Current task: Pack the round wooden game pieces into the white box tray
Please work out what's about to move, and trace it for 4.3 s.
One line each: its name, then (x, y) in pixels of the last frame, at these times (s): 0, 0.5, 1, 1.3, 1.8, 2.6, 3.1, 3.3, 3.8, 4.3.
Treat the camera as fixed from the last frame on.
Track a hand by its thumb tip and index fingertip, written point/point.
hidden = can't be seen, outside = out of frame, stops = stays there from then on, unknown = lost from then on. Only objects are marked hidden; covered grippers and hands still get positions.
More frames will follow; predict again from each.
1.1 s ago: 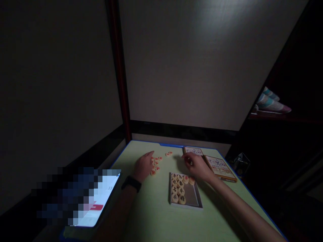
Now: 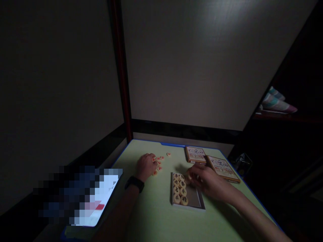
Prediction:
round wooden piece with red character: hidden (153, 157) (160, 155) (178, 170) (182, 176) (188, 187) stops
left hand: (154, 162)/(155, 158) (153, 158)/(153, 154) (161, 156)/(162, 151) (178, 173)/(180, 166) (190, 189)/(188, 177) (174, 165)/(175, 167) (165, 156)/(166, 158) (148, 151)/(149, 155) (151, 160)/(151, 165) (164, 163)/(167, 159)
right hand: (193, 177)/(188, 179) (192, 189)/(184, 186) (191, 187)/(183, 185) (193, 186)/(186, 182) (188, 188)/(182, 185) (191, 190)/(186, 184) (193, 189)/(188, 185) (195, 186)/(191, 186) (198, 178)/(193, 177) (200, 175)/(194, 174)

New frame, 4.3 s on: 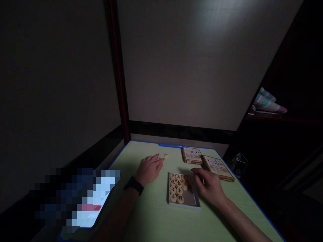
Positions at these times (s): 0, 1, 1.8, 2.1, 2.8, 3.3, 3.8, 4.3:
round wooden piece with red character: (161, 159) (163, 159) (189, 182) hidden hidden hidden hidden hidden
round wooden piece with red character: hidden (162, 165) (163, 162) (163, 162) (164, 162) (172, 166) (182, 175) (192, 186)
left hand: (161, 164)/(164, 160) (162, 168)/(161, 166) (164, 163)/(163, 163) (165, 164)/(163, 164) (166, 164)/(165, 164) (172, 169)/(174, 165) (184, 179)/(181, 174) (166, 162)/(167, 159)
right hand: (195, 174)/(190, 173) (167, 164)/(164, 165) (192, 183)/(188, 186) (194, 190)/(189, 183) (194, 186)/(189, 182) (188, 182)/(184, 177) (184, 179)/(179, 174) (194, 186)/(193, 192)

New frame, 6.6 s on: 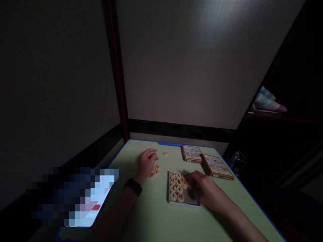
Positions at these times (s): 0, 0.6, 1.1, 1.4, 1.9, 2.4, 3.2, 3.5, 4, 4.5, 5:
round wooden piece with red character: (166, 153) (166, 153) (164, 153) hidden hidden hidden (186, 193) stops
left hand: (155, 154)/(157, 152) (153, 160)/(151, 161) (157, 162)/(156, 166) (160, 169)/(159, 168) (163, 172)/(162, 170) (164, 171)/(163, 169) (163, 172)/(163, 169) (159, 169)/(163, 167) (158, 171)/(160, 167) (163, 173)/(162, 170) (164, 172)/(162, 171)
right hand: (193, 184)/(192, 188) (189, 175)/(194, 179) (168, 155)/(164, 153) (167, 154)/(165, 155) (184, 172)/(176, 169) (190, 198)/(189, 194) (192, 194)/(191, 195) (191, 194)/(189, 193) (193, 191)/(191, 193) (190, 185)/(190, 188) (188, 183)/(187, 186)

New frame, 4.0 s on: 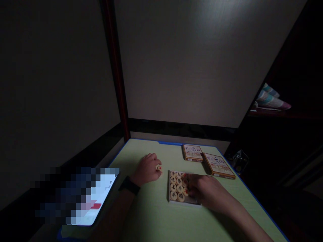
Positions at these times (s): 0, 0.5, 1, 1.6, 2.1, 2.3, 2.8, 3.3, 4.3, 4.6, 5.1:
round wooden piece with red character: (158, 167) (162, 169) (163, 169) (163, 170) (164, 168) (165, 166) (175, 175) (187, 186) (186, 190) stops
left hand: (159, 170)/(160, 167) (163, 172)/(162, 170) (164, 172)/(163, 170) (165, 171)/(162, 170) (164, 169)/(162, 171) (166, 166)/(165, 167) (183, 182)/(182, 174) (167, 158)/(167, 157) (160, 156)/(161, 153) (155, 153)/(157, 151) (157, 163)/(157, 163)
right hand: (194, 190)/(192, 192) (191, 184)/(191, 187) (189, 182)/(188, 185) (189, 182)/(188, 185) (190, 182)/(190, 187) (189, 180)/(188, 185) (185, 182)/(176, 175) (191, 187)/(185, 189) (192, 193)/(188, 192) (193, 194)/(188, 191) (190, 178)/(191, 183)

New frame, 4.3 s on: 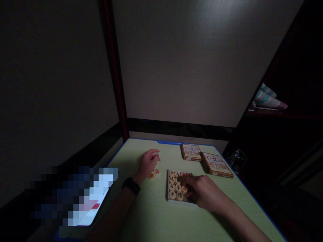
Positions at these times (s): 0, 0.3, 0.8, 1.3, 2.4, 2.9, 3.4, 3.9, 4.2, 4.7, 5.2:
round wooden piece with red character: (157, 171) (157, 171) (157, 171) (157, 171) (154, 171) (154, 171) (153, 172) (160, 162) (160, 160) (158, 172) (158, 173)
round wooden piece with red character: hidden hidden hidden hidden hidden hidden hidden hidden hidden (154, 158) (161, 164)
left hand: (158, 155)/(160, 152) (154, 153)/(156, 150) (156, 163)/(156, 162) (156, 161)/(156, 166) (152, 158)/(152, 163) (151, 155)/(152, 160) (150, 155)/(152, 160) (160, 154)/(158, 163) (162, 154)/(160, 162) (156, 151)/(155, 158) (164, 164)/(160, 158)
right hand: (191, 192)/(187, 191) (191, 193)/(187, 190) (189, 177)/(190, 182) (187, 175)/(188, 181) (157, 171)/(154, 171) (156, 174)/(152, 171) (156, 174)/(152, 172) (162, 164)/(159, 164) (163, 164)/(159, 163) (160, 177)/(158, 174) (166, 166)/(159, 160)

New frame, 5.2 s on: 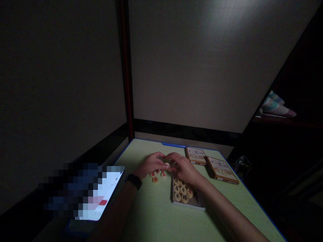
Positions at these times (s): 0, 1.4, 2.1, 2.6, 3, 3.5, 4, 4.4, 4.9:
round wooden piece with red character: (167, 165) (196, 194) (197, 195) hidden hidden hidden hidden hidden hidden
round wooden piece with red character: (155, 179) (155, 179) (156, 179) (182, 191) (198, 197) (197, 196) (197, 195) (197, 196) hidden
left hand: (170, 166)/(165, 160) (154, 183)/(153, 176) (156, 182)/(155, 179) (186, 197)/(185, 193) (172, 160)/(171, 161) (157, 155)/(158, 157) (160, 172)/(158, 167) (155, 172)/(158, 169) (153, 163)/(155, 164)
right hand: (171, 168)/(164, 162) (197, 198)/(194, 194) (196, 186)/(197, 193) (186, 194)/(177, 187) (201, 198)/(195, 199) (203, 200)/(197, 197) (202, 196)/(196, 194) (184, 176)/(182, 178) (162, 169)/(160, 169)

